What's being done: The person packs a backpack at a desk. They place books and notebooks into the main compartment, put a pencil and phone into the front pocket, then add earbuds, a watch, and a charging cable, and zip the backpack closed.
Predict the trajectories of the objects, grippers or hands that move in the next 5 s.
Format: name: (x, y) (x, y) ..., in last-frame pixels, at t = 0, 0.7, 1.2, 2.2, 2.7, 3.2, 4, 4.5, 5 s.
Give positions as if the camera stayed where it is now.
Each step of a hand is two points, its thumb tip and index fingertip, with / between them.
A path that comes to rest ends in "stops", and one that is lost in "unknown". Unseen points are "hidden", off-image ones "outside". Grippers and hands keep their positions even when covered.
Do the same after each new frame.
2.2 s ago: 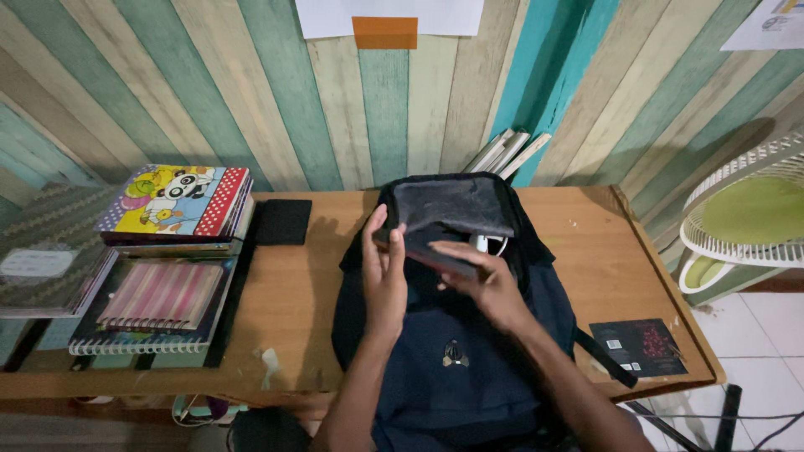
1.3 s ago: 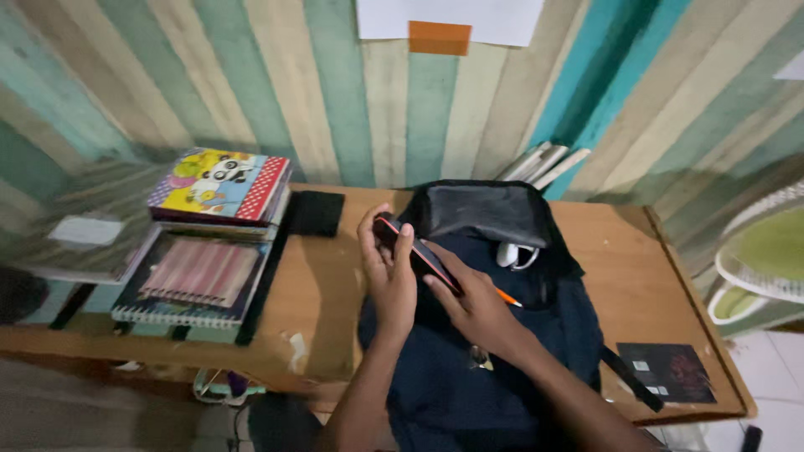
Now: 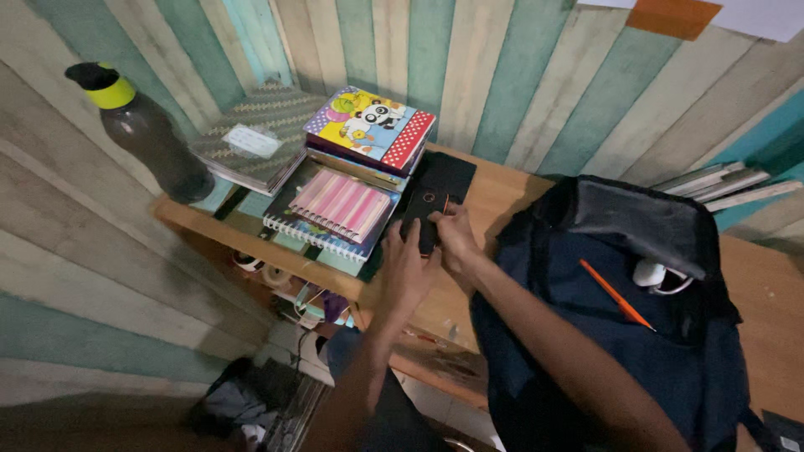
orange mechanical pencil: (617, 295) (617, 295) (617, 295) (617, 295) (617, 295) (626, 311) (618, 312) (644, 273) (437, 264)
left hand: (437, 253)/(413, 220) (434, 252)/(418, 224) (434, 252)/(416, 225) (434, 245)/(419, 217) (497, 246)/(489, 226) (629, 302)/(636, 290) (615, 316)/(620, 311) (616, 281)/(622, 263) (407, 289)/(398, 276)
right hand: (423, 205)/(418, 195) (428, 219)/(454, 208) (426, 217)/(451, 209) (427, 222)/(437, 204) (536, 258)/(536, 259) (639, 316)/(642, 311) (625, 324)/(634, 322) (697, 279)/(690, 270) (479, 238)/(482, 239)

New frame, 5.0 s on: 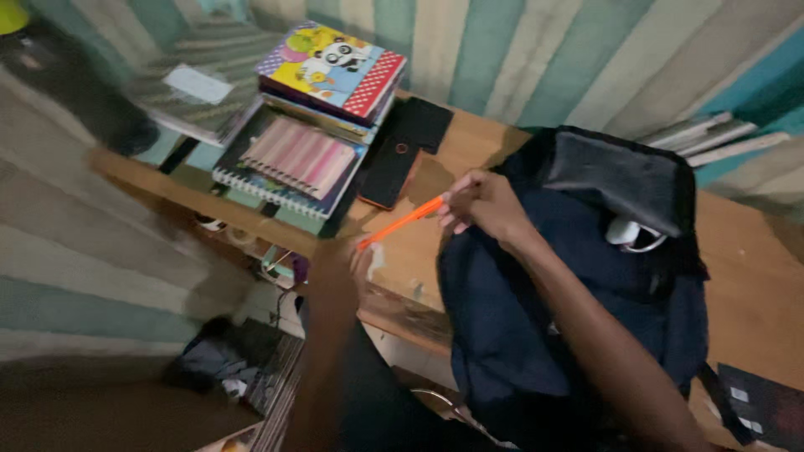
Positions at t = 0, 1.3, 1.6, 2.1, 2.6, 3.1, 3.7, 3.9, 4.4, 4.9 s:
orange mechanical pencil: (403, 221) (356, 232) stops
left hand: (371, 247)/(362, 234) (331, 252)/(321, 237) (332, 252)/(321, 237) (390, 240)/(383, 229) (537, 249)/(536, 233) (542, 244)/(555, 225) (565, 188)/(568, 167) (568, 200)/(580, 181) (577, 234)/(580, 228) (581, 199)/(596, 155)
right hand: (449, 193)/(453, 194) (400, 217)/(403, 214) (400, 217)/(403, 212) (426, 213)/(432, 211) (585, 216)/(577, 191) (572, 205)/(564, 187) (646, 203)/(623, 174) (650, 203)/(626, 174) (649, 205)/(628, 175) (659, 190)/(646, 158)

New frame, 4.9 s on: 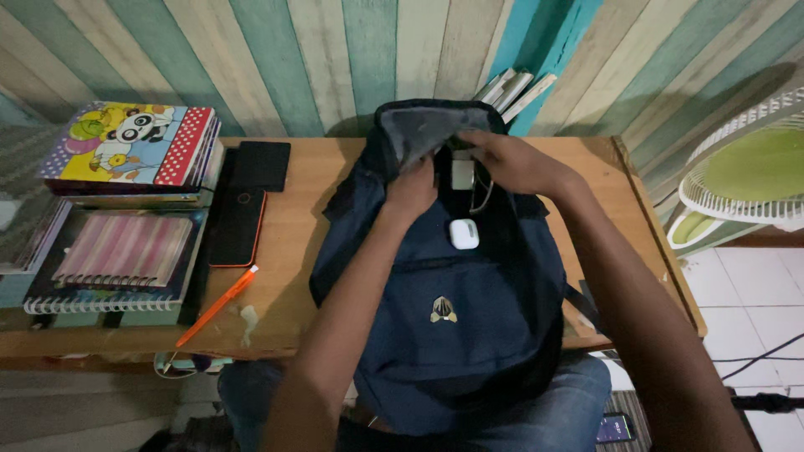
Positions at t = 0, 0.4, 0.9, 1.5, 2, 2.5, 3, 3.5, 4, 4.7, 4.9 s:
dark pen with silver tip: hidden hidden hidden (444, 197) (428, 216) (363, 233) (284, 256) (248, 295) (255, 292) (251, 289) (250, 287)
left hand: (435, 181)/(431, 138) (434, 160)/(426, 129) (430, 177)/(428, 162) (442, 217)/(434, 203) (422, 221)/(405, 191) (352, 215)/(349, 183) (295, 261)/(287, 249) (261, 287)/(256, 274) (265, 290)/(257, 283) (257, 294)/(247, 287) (255, 295)/(247, 291)
right hand: (478, 155)/(458, 131) (481, 156)/(460, 129) (480, 164)/(459, 136) (458, 194)/(452, 198) (435, 211)/(431, 205) (399, 240)/(391, 235) (300, 241)/(295, 238) (287, 253)/(285, 247) (286, 265)/(284, 255) stops

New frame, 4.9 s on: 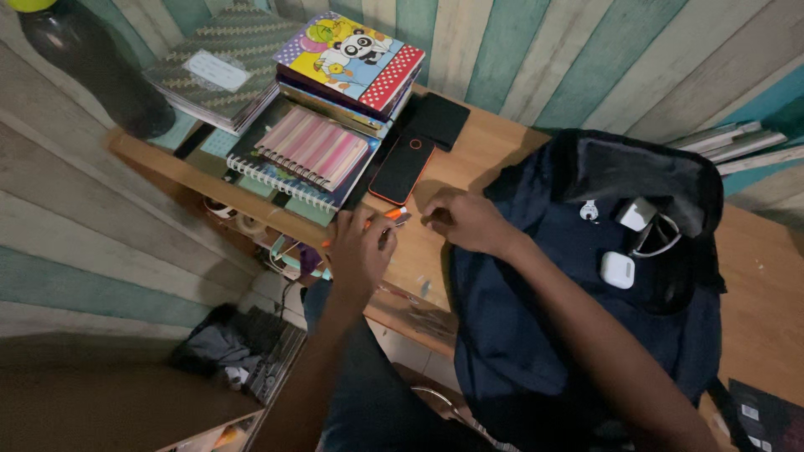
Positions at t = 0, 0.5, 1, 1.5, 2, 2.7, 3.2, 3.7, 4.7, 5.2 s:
dark pen with silver tip: (392, 226) (380, 231) (368, 236) stops
white earbuds case: (617, 269) (617, 269) (617, 269) (607, 266) (576, 247) (517, 213) (461, 194) (452, 172) (449, 169) (445, 165)
left hand: (391, 234)/(388, 228) (419, 236)/(419, 225) (545, 261)/(552, 249) (557, 271)/(562, 261) (554, 252)/(558, 228) (506, 227)/(505, 208) (465, 213)/(448, 177) (453, 209)/(436, 189) (453, 210)/(444, 194) (454, 210)/(445, 196)
right hand: (430, 225)/(429, 214) (435, 235)/(431, 222) (579, 251)/(581, 238) (587, 278)/(609, 253) (563, 269)/(577, 224) (520, 234)/(516, 199) (456, 213)/(458, 184) (449, 188)/(442, 169) (444, 186)/(446, 158) (437, 178)/(444, 154)

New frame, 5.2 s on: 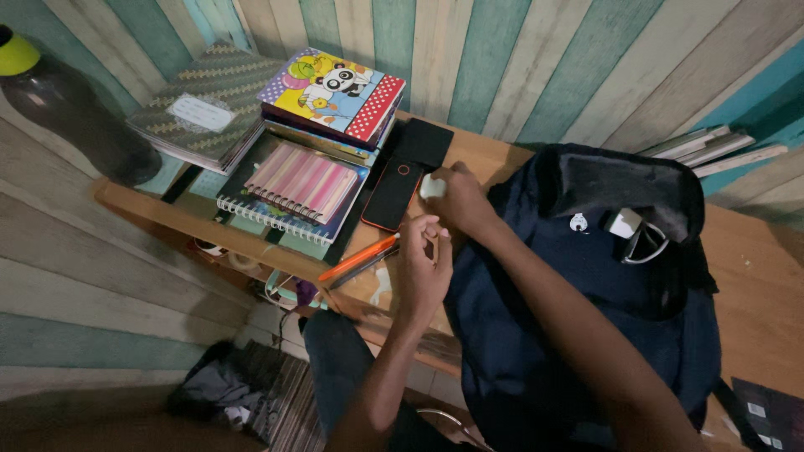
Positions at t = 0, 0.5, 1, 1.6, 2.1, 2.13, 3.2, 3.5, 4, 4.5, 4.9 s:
black wristwatch: hidden hidden hidden hidden hidden hidden hidden (569, 250) (565, 263) (576, 249) (535, 239)
left hand: (447, 232)/(437, 219) (447, 233)/(438, 218) (496, 250)/(493, 239) (548, 274)/(552, 264) (599, 214)/(598, 183) (594, 213)/(590, 183) (560, 232)/(554, 201) (565, 266)/(566, 219) (564, 278)/(568, 252) (569, 233)/(568, 245) (533, 225)/(531, 233)
right hand: (427, 200)/(432, 176) (425, 199)/(433, 174) (597, 226)/(616, 181) (644, 167)/(649, 158) (630, 183)/(642, 178) (630, 184)/(641, 178) (632, 190)/(638, 181) (629, 191)/(632, 181) (626, 197)/(633, 185) (595, 204)/(584, 212) (549, 241)/(541, 244)

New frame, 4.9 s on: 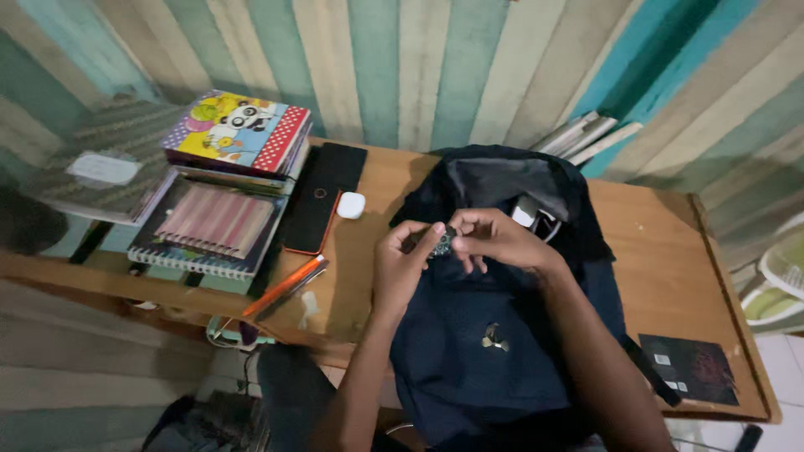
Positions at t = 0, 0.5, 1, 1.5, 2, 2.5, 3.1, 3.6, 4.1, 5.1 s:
black wristwatch: (441, 241) (362, 226) (348, 234) stops
small silver key: (486, 233) (486, 233) (486, 233) (486, 233) (486, 233) (485, 235) (484, 236) (493, 241) (471, 249) (285, 263)
left hand: (438, 228)/(440, 235) (358, 234)/(351, 228) (343, 239)/(338, 233) (349, 243)/(337, 220) (348, 244)/(337, 227) (418, 247)/(406, 227) (466, 273)/(459, 250) (466, 274)/(460, 252) (466, 260)/(459, 231) (281, 274)/(278, 269)
right hand: (455, 240)/(451, 244) (362, 218)/(368, 205) (349, 225)/(355, 214) (349, 227)/(349, 222) (349, 230)/(351, 220) (413, 219)/(412, 213) (472, 245)/(479, 227) (490, 249)/(496, 222) (479, 252)/(477, 243) (302, 260)/(301, 252)

